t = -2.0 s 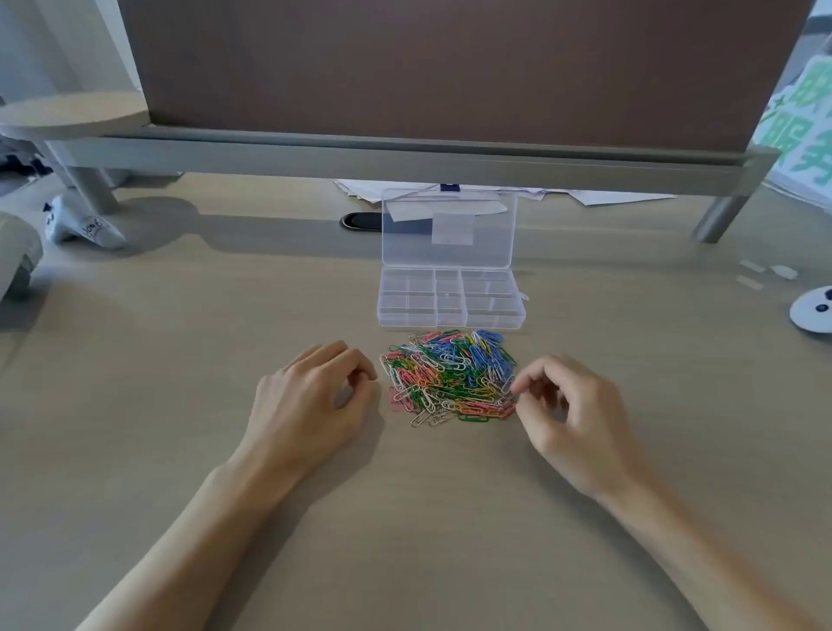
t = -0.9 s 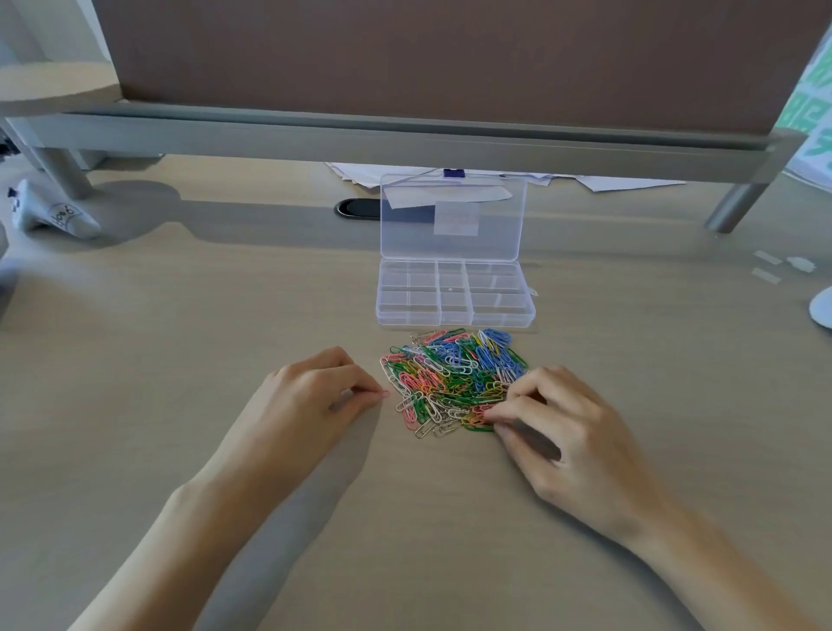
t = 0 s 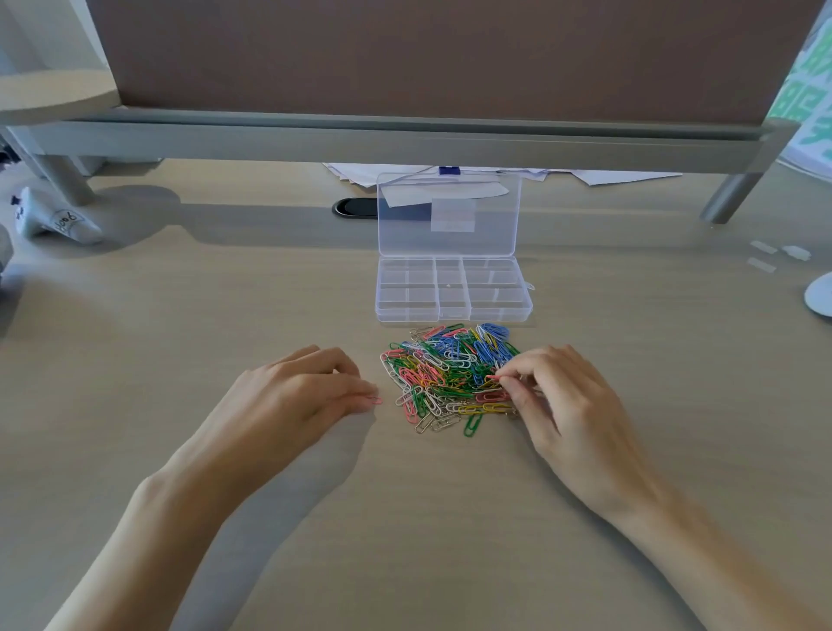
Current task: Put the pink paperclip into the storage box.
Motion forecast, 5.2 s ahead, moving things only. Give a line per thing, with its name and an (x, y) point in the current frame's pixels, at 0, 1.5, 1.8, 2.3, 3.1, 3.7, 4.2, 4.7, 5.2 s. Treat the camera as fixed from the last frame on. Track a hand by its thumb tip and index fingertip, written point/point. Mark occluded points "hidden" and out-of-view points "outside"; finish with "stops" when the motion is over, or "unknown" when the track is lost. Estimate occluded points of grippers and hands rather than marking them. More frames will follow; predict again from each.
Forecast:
pink paperclip: (495, 379) (487, 389) (488, 390) (492, 371) (487, 304) stops
pink paperclip bunch: (374, 398) (388, 406) (415, 415) (422, 422) (412, 412) (415, 415) (427, 399) (450, 415) (457, 429)
left hand: (369, 395)/(381, 394) (372, 399)/(382, 403) (407, 407)/(420, 410) (416, 405)/(428, 415) (408, 400)/(418, 406) (410, 401)/(418, 409) (421, 397)/(423, 398) (432, 401)/(444, 370) (396, 403)/(409, 402)
right hand: (508, 379)/(504, 378) (491, 395)/(492, 391) (496, 386)/(496, 388) (503, 372)/(490, 363) (530, 307)/(512, 295) (516, 408)/(521, 405) (506, 385)/(486, 379) (474, 392)/(466, 394) (468, 419)/(460, 414)

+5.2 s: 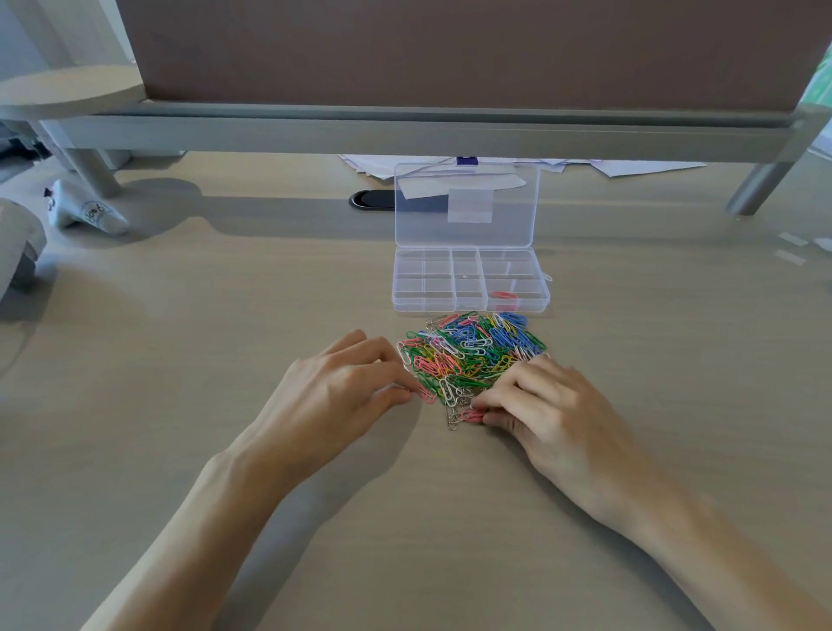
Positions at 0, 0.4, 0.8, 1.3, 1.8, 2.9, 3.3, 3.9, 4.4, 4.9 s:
pink paperclip bunch: (473, 416) (474, 404) (477, 402) (479, 400) (474, 396) (520, 311) (528, 313) (517, 318) (513, 311) (510, 311)
left hand: (413, 390)/(425, 390) (421, 388)/(431, 388) (428, 376)/(418, 385) (427, 369)/(410, 384) (443, 368)/(443, 371) (392, 331)/(405, 331) (402, 302)/(414, 292) (400, 290)/(408, 295) (395, 289)/(403, 295) (394, 290)/(401, 297)
right hand: (485, 407)/(476, 403) (483, 398)/(485, 399) (487, 398)/(487, 399) (490, 394)/(489, 395) (486, 392)/(479, 388) (530, 288)/(529, 295) (539, 313)/(536, 316) (518, 316)/(523, 321) (519, 315)/(518, 316) (514, 310)/(510, 307)

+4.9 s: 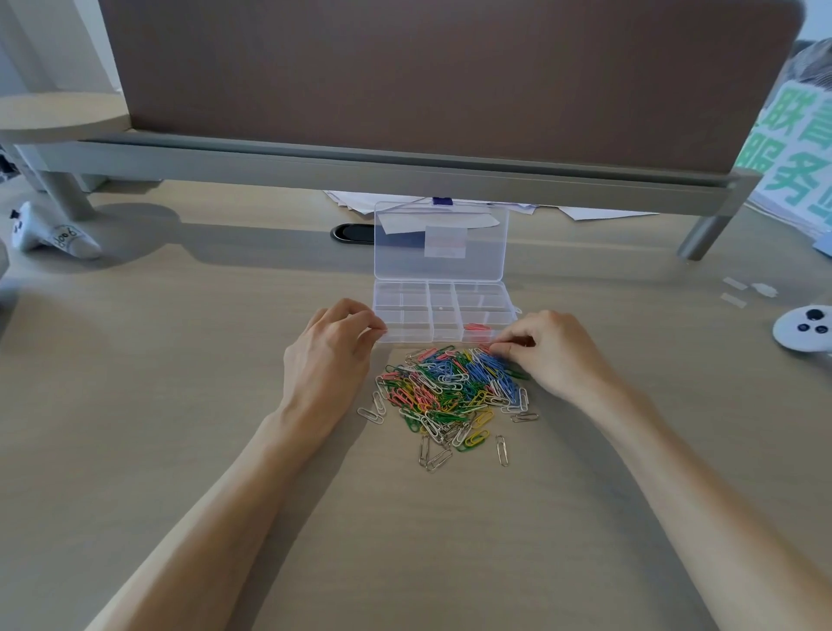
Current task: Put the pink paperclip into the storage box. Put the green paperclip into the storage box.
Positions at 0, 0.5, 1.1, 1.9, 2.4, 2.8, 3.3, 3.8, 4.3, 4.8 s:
pink paperclip bunch: (485, 346) (481, 311) hidden hidden hidden hidden hidden hidden hidden hidden
pink paperclip: (439, 351) (439, 351) (439, 351) (438, 346) (444, 354) (446, 338) (441, 338) (443, 335) (485, 324) (478, 327)
left hand: (373, 324)/(381, 331) (382, 334)/(395, 326) (409, 363)/(423, 360) (425, 345)/(430, 333) (425, 342)/(427, 342) (420, 343)/(417, 349) (433, 342)/(432, 332) (437, 337)/(434, 339) (394, 350)/(411, 344) (412, 383)/(426, 369)
right hand: (489, 345)/(485, 342) (486, 310)/(493, 316) (455, 356)/(445, 347) (450, 344)/(438, 342) (458, 356)/(455, 350) (455, 336)/(447, 339) (449, 336)/(442, 338) (445, 345)/(439, 336) (495, 317)/(489, 315) (446, 400)/(446, 381)

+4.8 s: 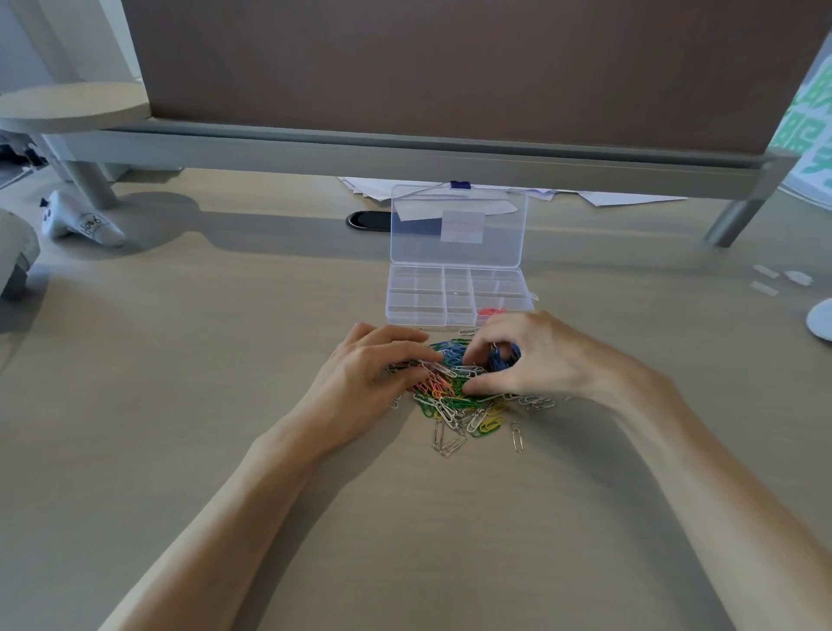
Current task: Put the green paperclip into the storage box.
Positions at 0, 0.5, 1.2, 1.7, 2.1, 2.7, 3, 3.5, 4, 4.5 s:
green paperclip: hidden hidden hidden hidden (487, 431) (487, 431) (486, 437) (479, 421) (462, 382) (468, 355)
left hand: (427, 368)/(441, 355) (431, 367)/(433, 361) (411, 349)/(413, 353) (414, 399)/(424, 396) (411, 401)/(424, 401) (397, 356)/(399, 357) (408, 391)/(427, 381) (414, 379)/(418, 380) (442, 383)/(451, 372) (427, 364)/(430, 355)
right hand: (461, 386)/(462, 367) (491, 358)/(483, 337) (487, 366)/(482, 361) (475, 402)/(473, 401) (477, 388)/(476, 388) (485, 382)/(481, 379) (491, 433)/(490, 433) (482, 413)/(487, 418) (475, 387)/(469, 377) (474, 355)/(472, 355)

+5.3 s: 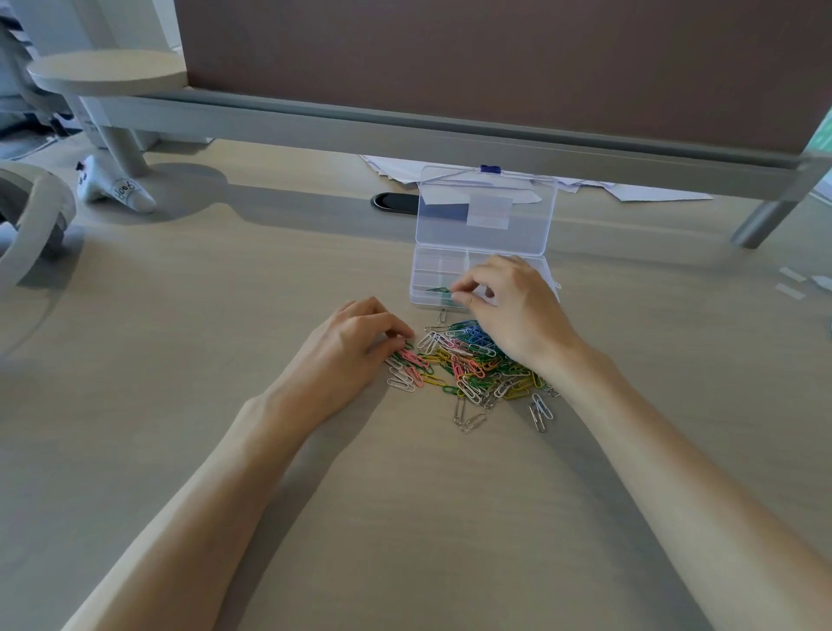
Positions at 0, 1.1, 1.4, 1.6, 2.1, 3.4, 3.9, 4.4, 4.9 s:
green paperclip: (406, 356) (404, 359) (405, 354) (413, 335) (424, 326) (456, 290) hidden hidden hidden
green paperclip bunch: hidden hidden (420, 368) (420, 368) (420, 368) (420, 368) (429, 367) (429, 351) (428, 343)
left hand: (402, 338)/(414, 335) (393, 355)/(405, 353) (397, 350)/(397, 349) (396, 337)/(397, 334) (411, 336)/(411, 331) (419, 347)/(432, 340) (423, 359)/(422, 358) (425, 348)/(421, 350) (416, 338)/(418, 342)
right hand: (455, 291)/(453, 291) (423, 350)/(439, 355) (439, 337)/(447, 340) (439, 341)/(438, 343) (440, 328)/(430, 319) (504, 337)/(496, 331) (455, 389)/(454, 376) (448, 386)/(459, 383) (444, 350)/(450, 353)

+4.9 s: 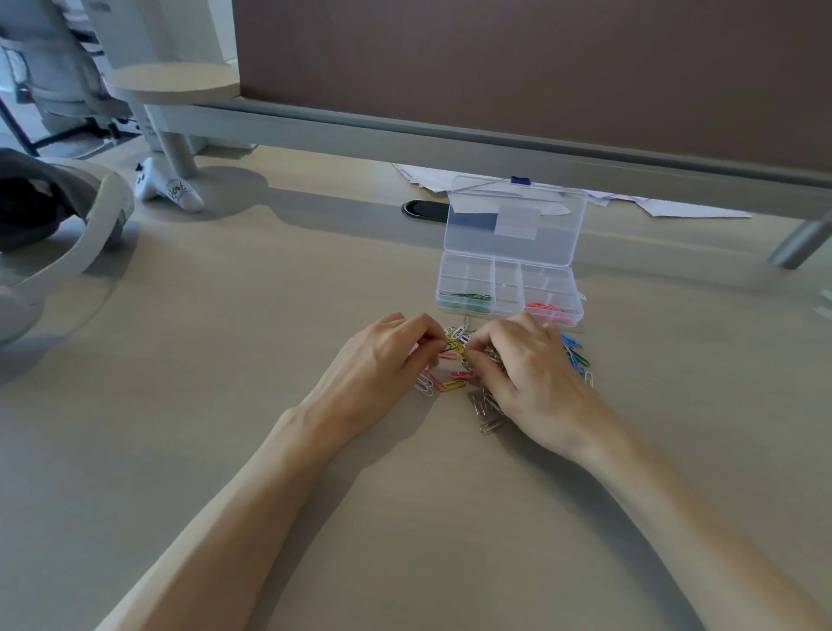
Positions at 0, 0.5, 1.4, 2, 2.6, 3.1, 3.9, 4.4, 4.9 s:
green paperclip bunch: (451, 345) (467, 351) (456, 345) (484, 358) (476, 287) (476, 296) stops
left hand: (440, 339)/(441, 344) (450, 349)/(459, 345) (447, 349)/(451, 349) (470, 359)/(476, 356) (460, 276)/(463, 279) (453, 303)/(462, 298) (474, 271)/(475, 276) (467, 350)/(482, 344) (454, 343)/(463, 331)
right hand: (467, 352)/(472, 356) (475, 349)/(470, 331) (510, 389)/(505, 380) (490, 363)/(494, 355) (552, 355)/(550, 353) (551, 358)/(549, 358) (549, 355)/(549, 355) (527, 361)/(515, 347) (508, 363)/(502, 357)

